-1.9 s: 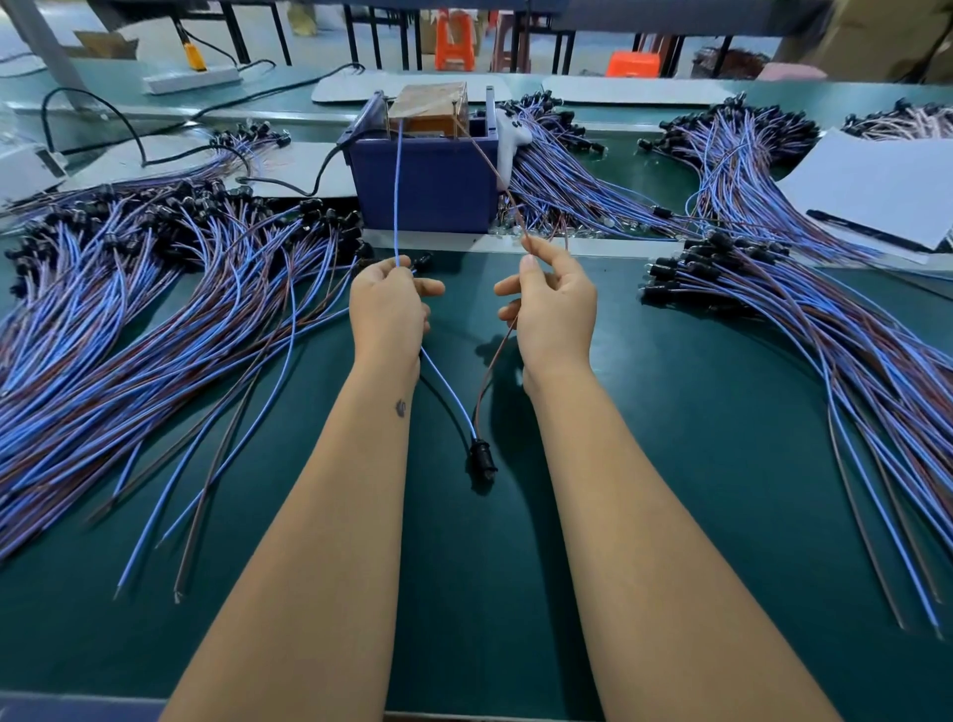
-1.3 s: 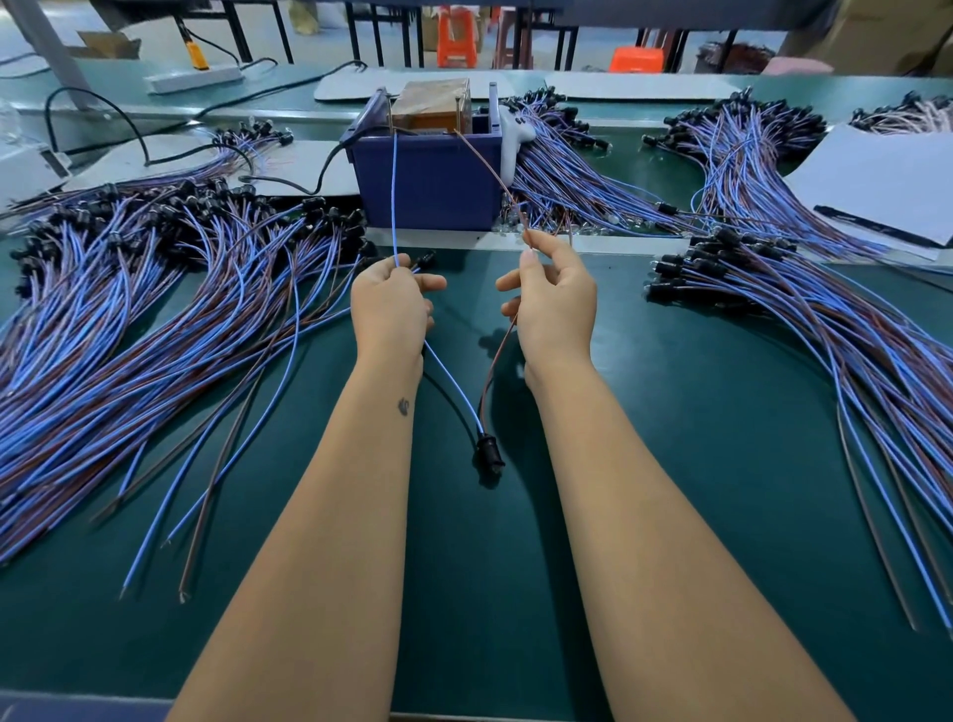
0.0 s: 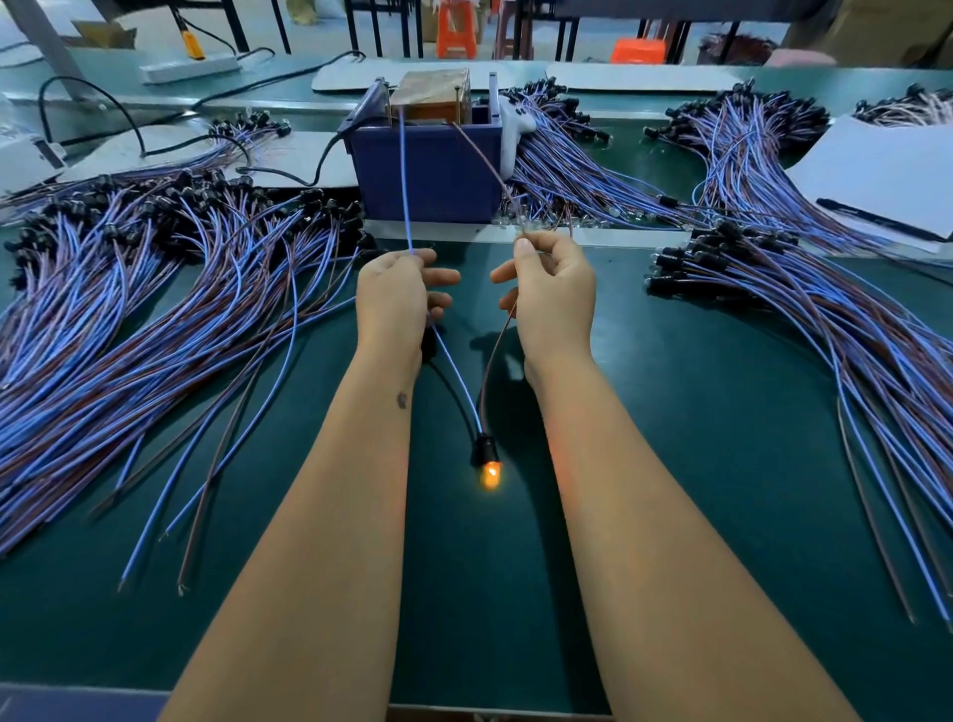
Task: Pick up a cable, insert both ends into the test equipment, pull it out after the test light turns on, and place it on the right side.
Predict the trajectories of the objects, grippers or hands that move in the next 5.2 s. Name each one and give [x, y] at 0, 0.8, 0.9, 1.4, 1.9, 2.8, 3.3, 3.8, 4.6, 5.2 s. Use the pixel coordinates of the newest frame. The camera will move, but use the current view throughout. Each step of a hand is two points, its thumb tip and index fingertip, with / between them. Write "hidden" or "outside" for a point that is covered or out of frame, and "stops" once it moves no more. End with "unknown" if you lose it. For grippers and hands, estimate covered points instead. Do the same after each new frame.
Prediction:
blue and brown cable with lamp socket: [439, 339] [457, 244] [483, 231] [579, 309] [774, 227] hidden hidden hidden hidden hidden
blue and brown cable with lamp socket: [310, 319] [310, 319] [310, 319] [310, 319] [310, 319] [323, 315] [477, 263] [528, 260] [453, 294] [427, 296]
left hand: [412, 271]/[432, 256] [409, 221]/[426, 239] [427, 230]/[449, 248] [581, 328]/[592, 324] [640, 357]/[653, 359] [381, 289]/[389, 269] [439, 223]/[488, 247] [486, 261]/[512, 292] [433, 259]/[444, 258] [413, 246]/[425, 244]
right hand: [527, 245]/[515, 241] [486, 262]/[482, 271] [517, 238]/[508, 229] [602, 260]/[607, 234] [766, 243]/[753, 224] [474, 284]/[455, 279] [518, 249]/[485, 256] [518, 244]/[517, 231] [472, 279]/[469, 275] [483, 269]/[477, 264]

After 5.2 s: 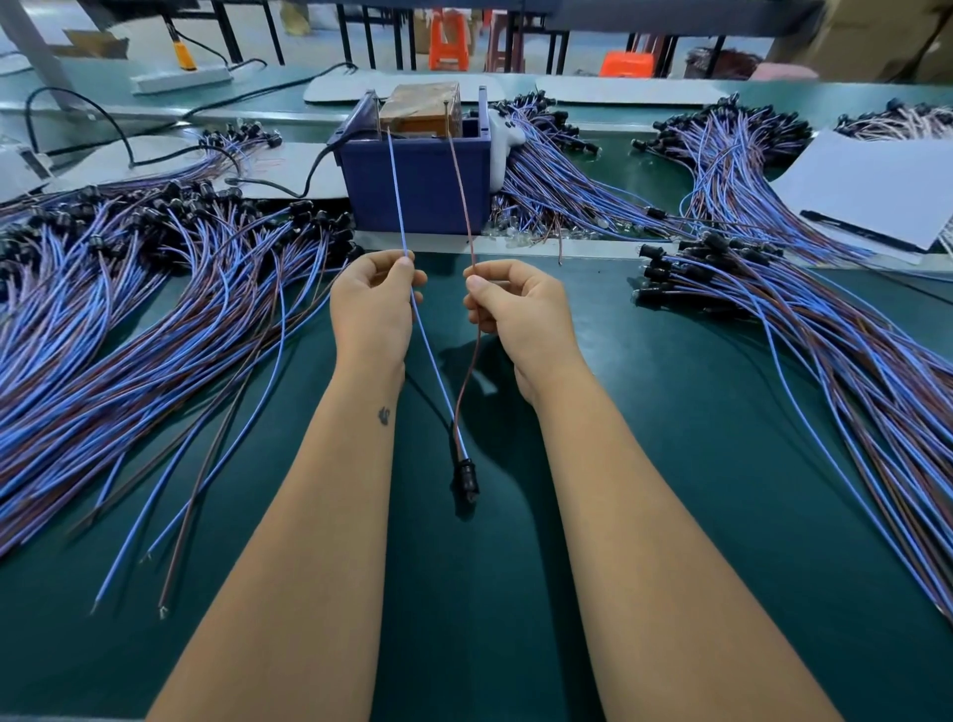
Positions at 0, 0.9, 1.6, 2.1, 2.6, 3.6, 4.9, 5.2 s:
blue and brown cable with lamp socket: [415, 310] [403, 311] [440, 301] [441, 277] [558, 303] [825, 311] hidden hidden
blue and brown cable with lamp socket: hidden hidden hidden hidden hidden hidden [300, 347] [414, 351]
left hand: [402, 259]/[414, 256] [381, 259]/[393, 254] [439, 259]/[454, 260] [387, 220]/[404, 235] [541, 287]/[541, 288] [641, 378]/[672, 376] [325, 270]/[333, 267] [445, 269]/[454, 266]
right hand: [472, 282]/[466, 277] [479, 277]/[473, 271] [442, 292]/[441, 287] [443, 305]/[441, 314] [586, 267]/[578, 246] [735, 265]/[716, 247] [463, 302]/[439, 306] [485, 274]/[467, 275]

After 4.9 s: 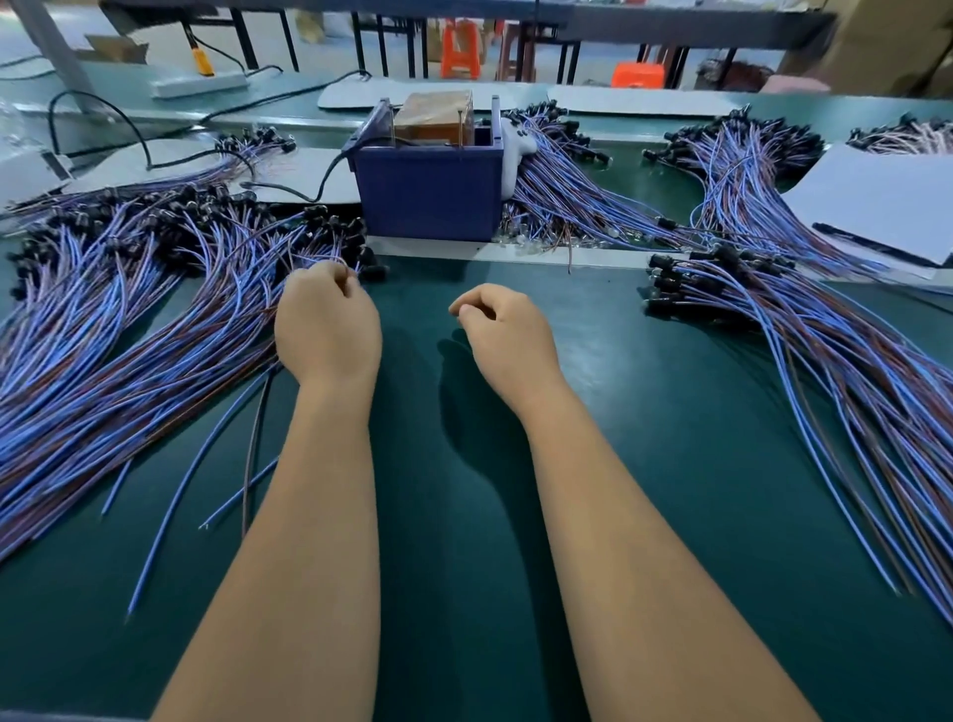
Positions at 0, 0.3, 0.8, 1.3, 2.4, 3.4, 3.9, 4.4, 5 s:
blue and brown cable with lamp socket: [310, 350] [422, 357] [503, 252] [443, 289] [510, 318] [501, 311] stops
left hand: [337, 274]/[344, 271] [455, 276]/[464, 273] [451, 273]/[477, 267] [426, 262]/[444, 272] [449, 279]/[470, 283] [406, 249]/[432, 232] [402, 256]/[425, 243] [397, 265]/[420, 250] [386, 267]/[412, 257]
right hand: [472, 309]/[448, 312] [495, 281]/[477, 282] [548, 251]/[533, 242] [482, 331]/[439, 322] [519, 267]/[514, 261] [518, 278]/[516, 252] [515, 281]/[511, 251] stops

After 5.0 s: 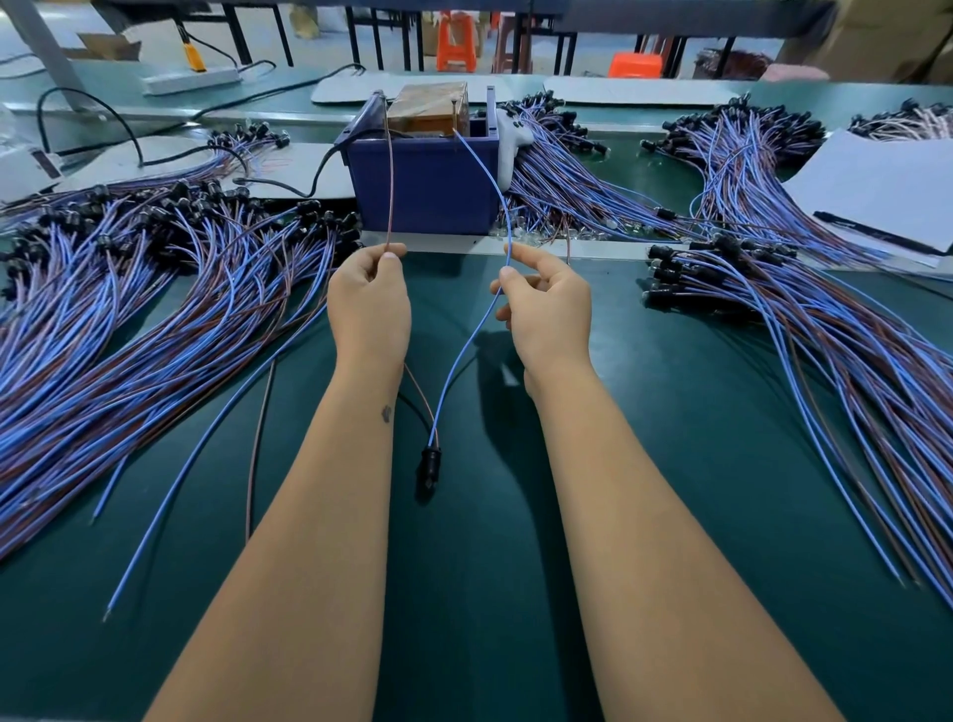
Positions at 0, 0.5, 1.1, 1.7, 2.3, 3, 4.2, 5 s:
blue and brown cable with lamp socket: [494, 301] [496, 302] [493, 303] [496, 302] [446, 296] [540, 301] [788, 328] hidden
left hand: [382, 262]/[408, 251] [383, 263]/[409, 252] [385, 265]/[410, 252] [385, 265]/[411, 256] [432, 251]/[448, 251] [512, 297]/[510, 337] [636, 365]/[661, 375] [380, 297]/[360, 285]
right hand: [510, 271]/[505, 243] [512, 273]/[506, 245] [509, 273]/[502, 244] [511, 271]/[506, 244] [447, 284]/[450, 298] [573, 256]/[558, 241] [683, 257]/[688, 228] [472, 309]/[462, 305]

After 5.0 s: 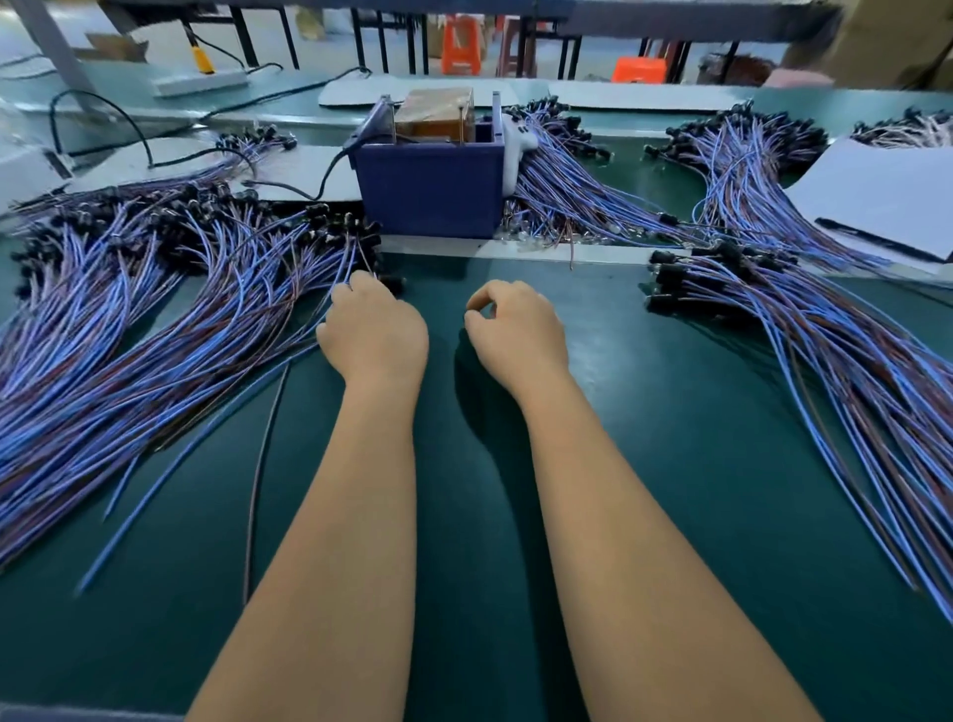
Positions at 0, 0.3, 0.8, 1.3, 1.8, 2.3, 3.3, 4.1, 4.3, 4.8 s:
blue and brown cable with lamp socket: [276, 369] [323, 326] [492, 275] [515, 295] [480, 309] [490, 319] stops
left hand: [387, 300]/[367, 288] [406, 276]/[416, 278] [485, 251]/[505, 307] [457, 273]/[470, 296] [469, 279]/[489, 285] [417, 272]/[438, 272] [380, 259]/[398, 258] stops
right hand: [477, 312]/[466, 307] [479, 303]/[461, 306] [510, 255]/[467, 269] [508, 269]/[500, 264] [474, 299]/[467, 294] [498, 281]/[492, 281] [513, 276]/[504, 275] stops

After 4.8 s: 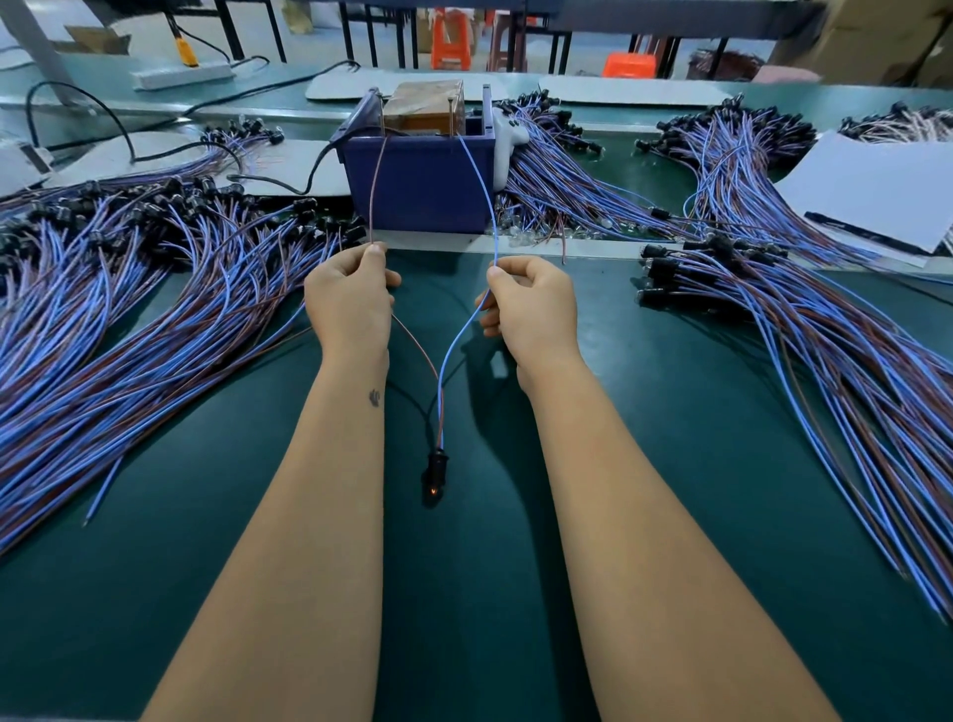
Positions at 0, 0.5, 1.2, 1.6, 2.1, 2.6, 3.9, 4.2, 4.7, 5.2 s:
blue and brown cable with lamp socket: [479, 308] [478, 308] [440, 287] [490, 261] [611, 298] [827, 330] hidden hidden hidden hidden
blue and brown cable with lamp socket: hidden hidden hidden hidden hidden hidden [288, 344] [332, 326] [394, 320] [352, 323]
blue and brown cable with lamp socket: hidden hidden hidden hidden hidden hidden [283, 350] [328, 332] [414, 316] [427, 295]
left hand: [372, 249]/[390, 245] [372, 249]/[390, 245] [408, 247]/[414, 258] [456, 243]/[476, 266] [601, 317]/[614, 313] [744, 437]/[796, 414] [335, 281]/[344, 250] [408, 267]/[423, 225] [482, 283]/[484, 276] [433, 247]/[433, 235]
right hand: [498, 272]/[491, 272] [498, 271]/[488, 269] [436, 308]/[438, 324] [527, 253]/[512, 228] [633, 252]/[626, 227] [835, 296]/[808, 277] [481, 297]/[458, 290] [492, 288]/[469, 282] [503, 250]/[501, 260] [526, 271]/[521, 257]

